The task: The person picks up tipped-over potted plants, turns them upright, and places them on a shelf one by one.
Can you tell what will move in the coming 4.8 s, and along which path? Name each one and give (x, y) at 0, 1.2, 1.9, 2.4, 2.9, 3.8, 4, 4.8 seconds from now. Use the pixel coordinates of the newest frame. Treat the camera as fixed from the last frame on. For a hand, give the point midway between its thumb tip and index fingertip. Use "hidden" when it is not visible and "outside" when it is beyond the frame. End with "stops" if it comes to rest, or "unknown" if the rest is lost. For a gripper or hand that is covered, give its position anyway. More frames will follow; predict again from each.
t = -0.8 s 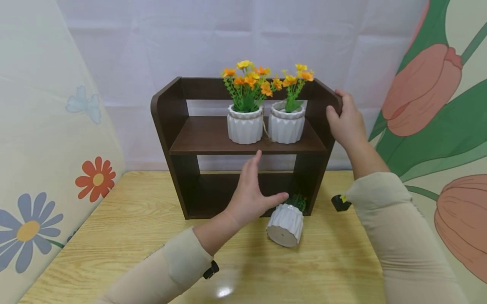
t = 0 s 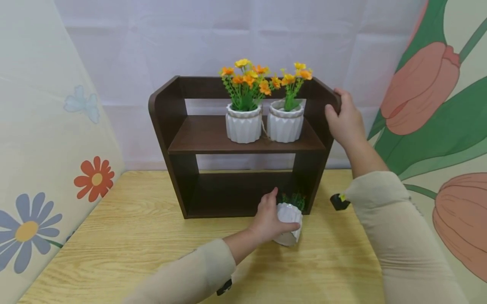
white pot with green grass and small red flowers: (288, 222) (289, 221) (287, 222) (284, 224) (281, 228) (269, 231) (266, 230) (262, 230)
left hand: (279, 205) (282, 214) (278, 216) (274, 220) (270, 226) (254, 230) (253, 229) (247, 229)

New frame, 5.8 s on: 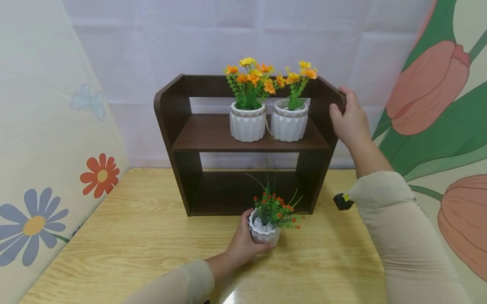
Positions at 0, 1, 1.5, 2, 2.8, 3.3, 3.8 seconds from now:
white pot with green grass and small red flowers: (265, 228) (249, 219) (232, 207) (211, 183) (201, 124) (201, 117) hidden
left hand: (254, 227) (238, 218) (221, 205) (199, 178) (188, 119) (189, 111) unknown

